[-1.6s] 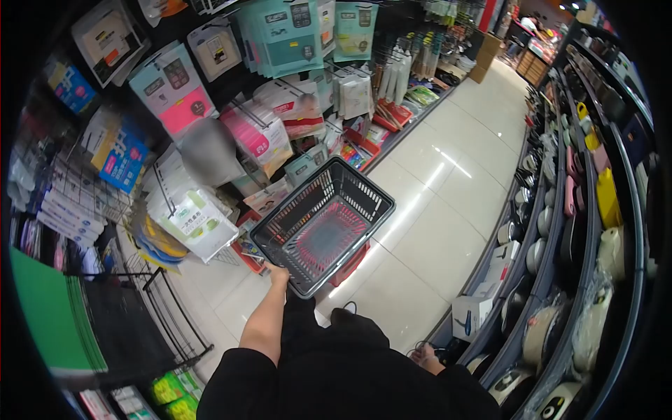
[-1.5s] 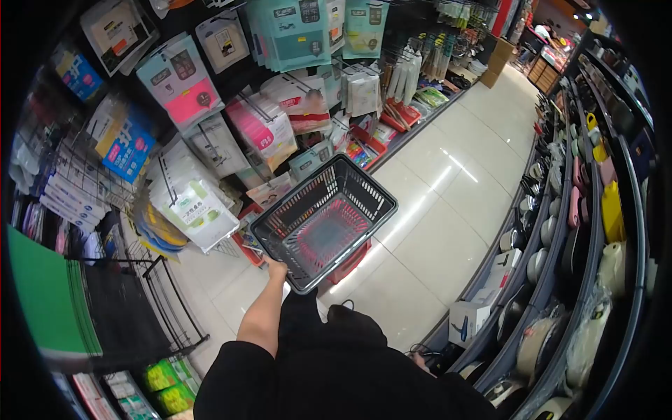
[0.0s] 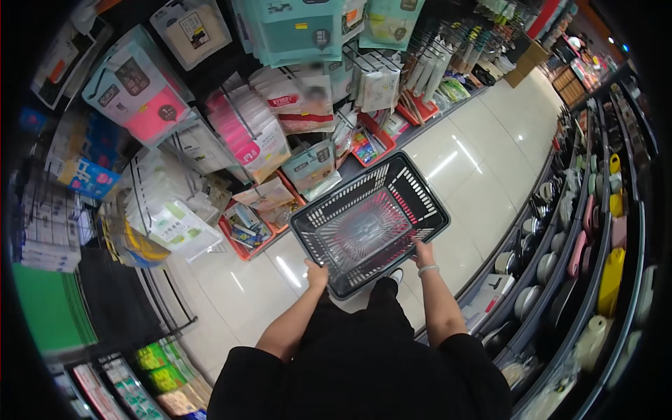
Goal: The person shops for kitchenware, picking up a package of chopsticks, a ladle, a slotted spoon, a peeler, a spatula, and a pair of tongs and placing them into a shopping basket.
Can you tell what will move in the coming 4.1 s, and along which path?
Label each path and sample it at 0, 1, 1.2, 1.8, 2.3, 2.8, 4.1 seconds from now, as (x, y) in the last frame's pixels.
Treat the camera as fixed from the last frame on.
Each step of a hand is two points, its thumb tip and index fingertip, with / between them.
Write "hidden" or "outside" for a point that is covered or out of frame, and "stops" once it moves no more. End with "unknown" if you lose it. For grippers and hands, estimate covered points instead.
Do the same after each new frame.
dark gray plastic shopping basket: (370, 224) (430, 184) (441, 175) (438, 163) (453, 157) (482, 138) (490, 119)
red plastic stool: (378, 226) (433, 193) (438, 185) (435, 175) (450, 171) (476, 154) (486, 130)
left hand: (325, 265)/(305, 259) (393, 220)/(377, 219) (404, 207)/(388, 204) (415, 204)/(392, 204) (432, 206)/(417, 205) (467, 172)/(450, 166) (491, 155)/(483, 159)
right hand: (413, 237)/(426, 240) (459, 201)/(462, 197) (470, 195)/(473, 193) (466, 177)/(469, 173) (480, 168)/(478, 168) (504, 150)/(503, 150) (512, 132)/(513, 126)

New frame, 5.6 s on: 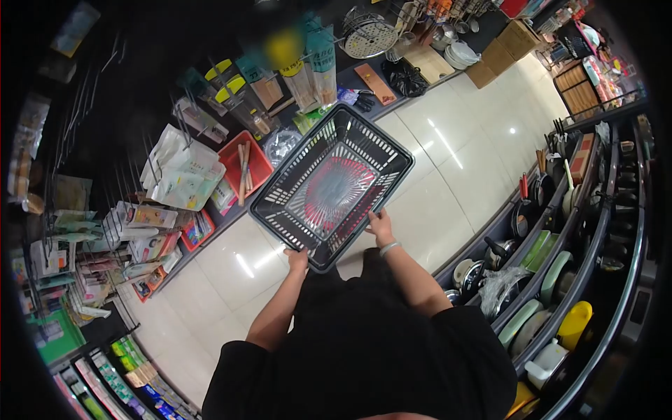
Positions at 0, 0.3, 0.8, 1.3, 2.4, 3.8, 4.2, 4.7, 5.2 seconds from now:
dark gray plastic shopping basket: (332, 187) (340, 184) (369, 164) (436, 126) (441, 118) (485, 114) (511, 115) (535, 102) (526, 100)
red plastic stool: (339, 193) (339, 194) (361, 176) (412, 139) (411, 138) (428, 141) stops
left hand: (306, 247)/(290, 249) (303, 248)/(284, 247) (356, 228)/(339, 230) (430, 174)/(414, 177) (428, 163)/(422, 168) (478, 143)/(467, 149) (498, 129)/(490, 130) (505, 119)/(505, 124) (456, 130)/(447, 134)
right hand: (369, 212)/(371, 206) (381, 209)/(385, 205) (482, 216)/(479, 216) (469, 208)/(464, 209) (466, 144)/(465, 138) (504, 139)/(502, 137) (520, 142)/(519, 142) (545, 126)/(544, 124) (539, 121)/(537, 122)

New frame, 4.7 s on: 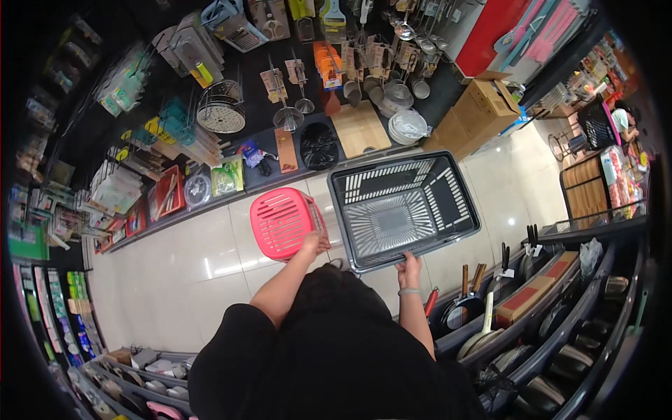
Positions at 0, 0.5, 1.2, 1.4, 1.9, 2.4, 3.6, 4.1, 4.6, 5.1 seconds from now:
dark gray plastic shopping basket: (403, 211) (410, 198) (419, 182) (425, 179) (446, 173) (411, 138) (377, 133) (373, 139) (378, 133) (383, 125)
red plastic stool: (286, 223) (284, 223) (294, 220) (309, 206) (356, 179) (361, 175) stops
left hand: (323, 228)/(328, 233) (295, 222)/(288, 223) (300, 206)/(291, 210) (325, 205)/(308, 198) (369, 180)/(361, 170) (350, 130)/(345, 140) (358, 175)/(350, 185) (363, 173)/(363, 176) (369, 170)/(365, 184) (377, 162)/(374, 166)
right hand: (404, 251)/(409, 247) (416, 238)/(415, 239) (428, 226)/(427, 227) (433, 226)/(432, 226) (448, 223)/(449, 222) (413, 190)/(414, 191) (420, 151)/(425, 150) (450, 140)/(451, 149) (430, 139)/(436, 141) (432, 141)/(428, 138)

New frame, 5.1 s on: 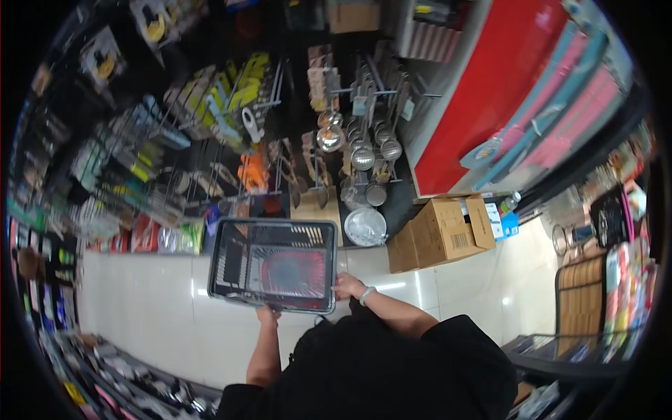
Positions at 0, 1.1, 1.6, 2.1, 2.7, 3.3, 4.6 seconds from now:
dark gray plastic shopping basket: (274, 265) (286, 269) (286, 275) (283, 270) (288, 267) stops
pack of metal chopsticks with black label: (438, 18) (438, 18) (438, 18) (438, 18) (438, 18) (438, 18) (461, 10)
left hand: (265, 298)/(266, 298) (288, 306)/(287, 315) (289, 312)/(291, 319) (287, 310)/(290, 313) (299, 340)/(298, 342) (286, 322)/(283, 326) (293, 279)/(280, 279)
right hand: (330, 289)/(334, 279) (343, 272)/(346, 269) (342, 274)/(343, 270) (346, 274)/(354, 263) (396, 249)/(387, 255) (473, 65)/(490, 50) (499, 30)/(498, 8)

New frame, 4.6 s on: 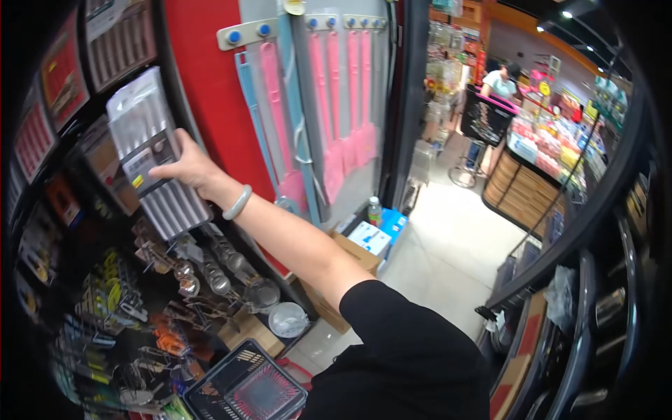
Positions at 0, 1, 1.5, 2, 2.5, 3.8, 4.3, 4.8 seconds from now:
pack of metal chopsticks with black label: (156, 157) outside (227, 416) (225, 415) (217, 409) stops
left hand: (235, 401)/(227, 406) outside outside (211, 418)/outside (203, 418)/(189, 417) outside outside outside
right hand: (152, 177)/(164, 136) (248, 418)/(230, 408) (243, 368)/(234, 346) (269, 368)/(270, 356) (274, 370)/(274, 359) (149, 137)/(177, 118) (144, 145)/(149, 140) (148, 134)/(152, 133)

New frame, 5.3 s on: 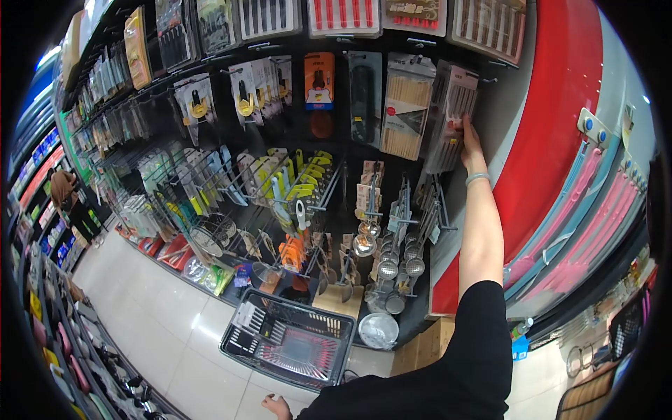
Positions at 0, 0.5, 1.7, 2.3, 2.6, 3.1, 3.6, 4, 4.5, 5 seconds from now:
pack of metal chopsticks with gray label: (454, 118) (454, 120) (461, 118) (455, 126) (463, 146) (357, 232) (283, 367) (270, 340) (254, 322) (253, 327)
left hand: (280, 398)/(272, 395) (280, 391)/(279, 390) (283, 399)/(284, 398) (280, 399)/(281, 399) (277, 395)/(278, 396) (265, 364)/(259, 360) (278, 370)/(275, 368) (269, 337)/(264, 339) (262, 332)/(253, 323) (298, 373)/(282, 362)
right hand: (466, 115)/(455, 123) (458, 125)/(465, 120) (463, 124)/(487, 114) (469, 115)/(482, 115) (494, 139)/(496, 131) (385, 227)/(391, 198) (303, 368)/(296, 355) (335, 368)/(331, 361) (341, 337)/(337, 331) (399, 168)/(410, 149)

